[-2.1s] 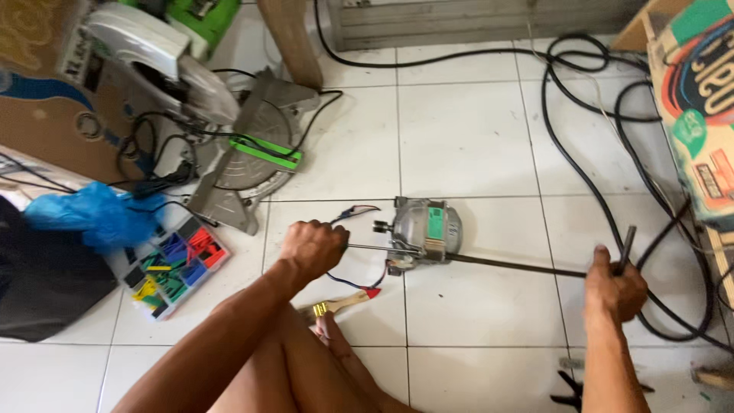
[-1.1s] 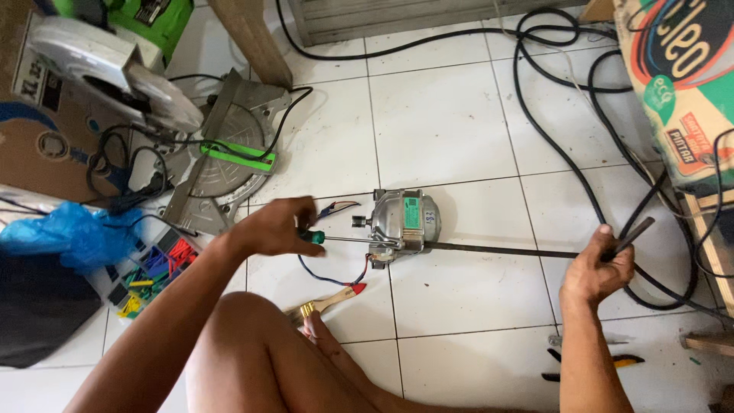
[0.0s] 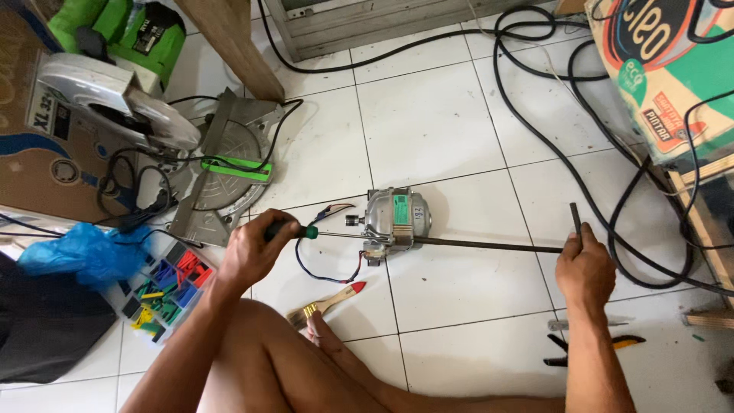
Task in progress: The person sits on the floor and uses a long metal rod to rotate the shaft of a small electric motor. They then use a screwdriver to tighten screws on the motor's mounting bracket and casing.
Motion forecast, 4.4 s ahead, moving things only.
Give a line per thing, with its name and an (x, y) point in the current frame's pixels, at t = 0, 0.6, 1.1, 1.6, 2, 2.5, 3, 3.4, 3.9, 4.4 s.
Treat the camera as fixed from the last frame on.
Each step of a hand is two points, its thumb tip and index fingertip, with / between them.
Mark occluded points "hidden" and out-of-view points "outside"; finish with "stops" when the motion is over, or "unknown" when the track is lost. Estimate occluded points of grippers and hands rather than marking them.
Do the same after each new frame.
long black T-handle socket wrench: (505, 247) (503, 242) (522, 242) (519, 238) (523, 241) (525, 238) (529, 243) (512, 248) (507, 244) (510, 239)
left hand: (296, 226)/(294, 227) (308, 246)/(292, 253) (301, 242)/(298, 228) (310, 236)/(297, 246) (301, 241)/(301, 237) (299, 240)/(298, 231) (313, 232)/(302, 242) (295, 236)/(299, 236) (298, 240)/(295, 222) (301, 243)/(296, 247)
right hand: (577, 235)/(584, 224) (572, 231)/(581, 220) (586, 231)/(603, 218) (596, 226)/(615, 218) (589, 234)/(605, 221) (583, 227)/(601, 219) (624, 228)/(615, 225) (596, 233)/(592, 231) (589, 236)/(591, 225) (592, 227)/(607, 214)

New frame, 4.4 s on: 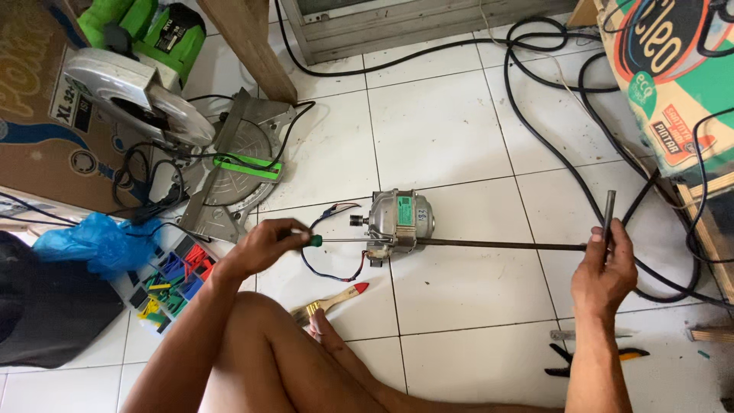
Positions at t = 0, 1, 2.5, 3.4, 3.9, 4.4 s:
long black T-handle socket wrench: (516, 244) (512, 248) (499, 250) (498, 250) (498, 247) (511, 245)
left hand: (308, 238)/(303, 243) (290, 210)/(288, 236) (296, 222)/(291, 241) (304, 248)/(299, 228) (304, 248)/(298, 226) (301, 229)/(299, 228)
right hand: (599, 235)/(614, 223) (589, 241)/(600, 230) (561, 249)/(565, 236) (551, 244)/(554, 247) (521, 243)/(509, 248) (521, 242)/(527, 238)

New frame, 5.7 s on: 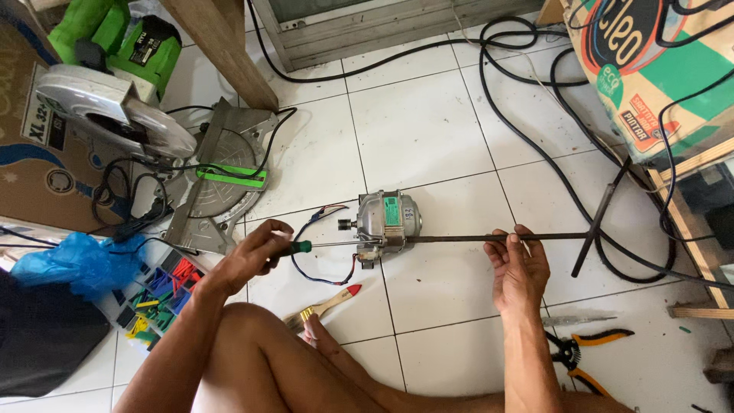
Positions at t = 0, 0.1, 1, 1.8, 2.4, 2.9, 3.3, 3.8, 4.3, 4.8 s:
long black T-handle socket wrench: (505, 237) (506, 238) (505, 237) (508, 237) (513, 238) (516, 248) (509, 262) (502, 273) (503, 288) (502, 286)
left hand: (289, 239)/(290, 235) (293, 251)/(291, 236) (303, 258)/(294, 224) (309, 258)/(302, 263) (311, 268)/(308, 262) (313, 265)/(310, 257) (304, 267)/(303, 244) stops
right hand: (513, 235)/(519, 229) (513, 235)/(520, 228) (512, 234)/(518, 229) (513, 234)/(519, 227) (518, 236)/(526, 229) (519, 242)/(526, 235) (507, 256)/(513, 248) (497, 268)/(500, 269) (507, 277)/(505, 293) (423, 236)/(417, 254)

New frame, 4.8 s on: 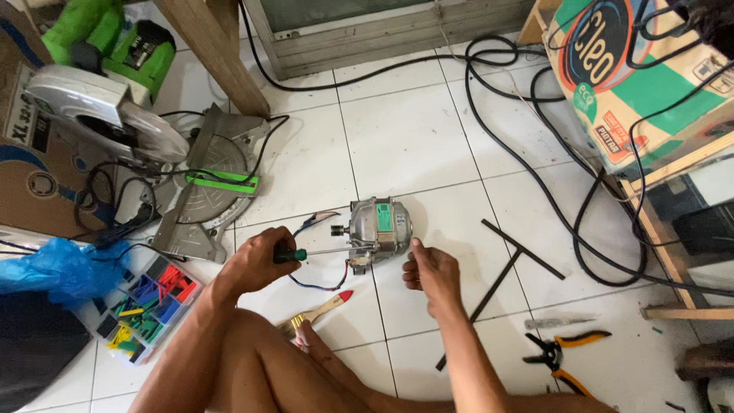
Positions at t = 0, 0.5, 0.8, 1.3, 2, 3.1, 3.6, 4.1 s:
green-handled screwdriver: (305, 255) (305, 254) (305, 255) (305, 253) (303, 261) (292, 250) (293, 248) (288, 212)
left hand: (297, 268)/(293, 251) (298, 268)/(294, 251) (298, 268)/(293, 251) (295, 267)/(294, 251) (294, 277)/(300, 266) (296, 263)/(289, 257) (298, 260)/(293, 252) (312, 219)/(294, 234)
right hand: (415, 241)/(410, 259) (399, 244)/(401, 254) (407, 250)/(404, 256) (415, 259)/(423, 263) (395, 252)/(398, 247) (363, 255)/(361, 252) (356, 250)/(359, 251) (419, 295)/(426, 294)

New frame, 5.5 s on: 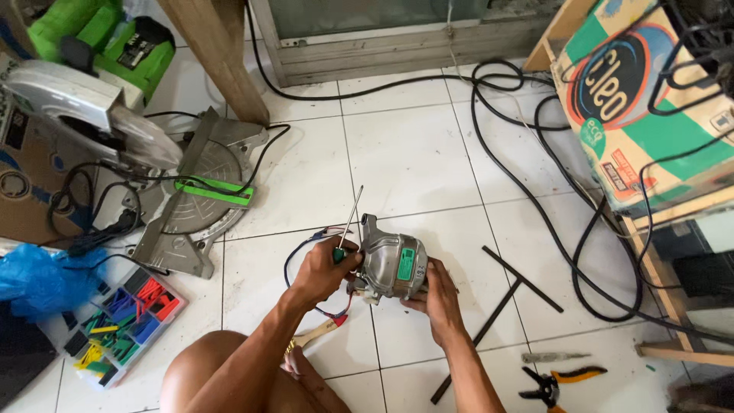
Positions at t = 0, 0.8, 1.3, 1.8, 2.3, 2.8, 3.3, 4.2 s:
green-handled screwdriver: (343, 240) (360, 244) (352, 246) (352, 248) (320, 306) (318, 306) (331, 303) (325, 298)
small silver electric motor: (390, 264) (398, 278) (397, 268) stops
left hand: (360, 256)/(356, 255) (369, 264)/(368, 257) (366, 267)/(369, 254) (357, 269)/(356, 254) (322, 319)/(327, 301) (319, 318)/(326, 303) (323, 308)/(331, 297) (318, 307)/(326, 296)
right hand: (431, 263)/(414, 264) (405, 302)/(431, 268) (394, 301)/(432, 254) (393, 300)/(426, 255) (406, 304)/(432, 262) stops

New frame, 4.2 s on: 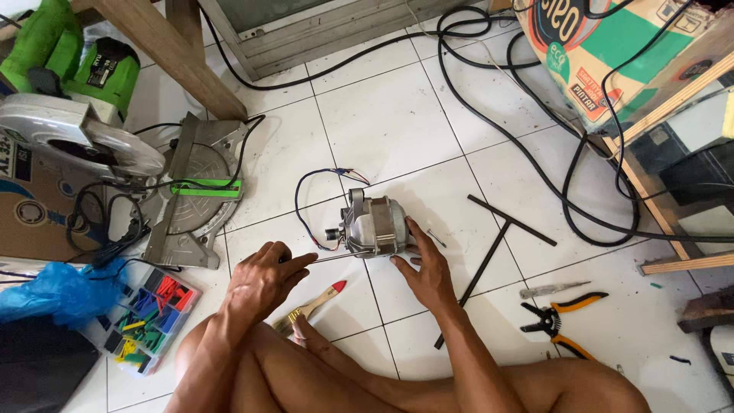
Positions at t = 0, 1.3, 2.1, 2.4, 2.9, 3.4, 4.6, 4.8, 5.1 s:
green-handled screwdriver: (312, 263) (311, 265) (307, 277) stops
long black T-handle socket wrench: (485, 264) (485, 264) (481, 270) (479, 285) (472, 289) (490, 235) (470, 234) stops
left hand: (306, 271)/(313, 260) (309, 278)/(306, 263) (309, 289)/(298, 277) (311, 290)/(299, 281) (311, 292)/(301, 279) (313, 290)/(301, 279) (318, 280)/(295, 279) (312, 280)/(294, 278) (303, 280)/(292, 282)
right hand: (393, 257)/(409, 218) (397, 258)/(407, 221) (494, 228)/(507, 216) (508, 238)/(508, 225) (506, 218)/(507, 233) (562, 196)/(551, 210) (520, 190)/(525, 208) stops

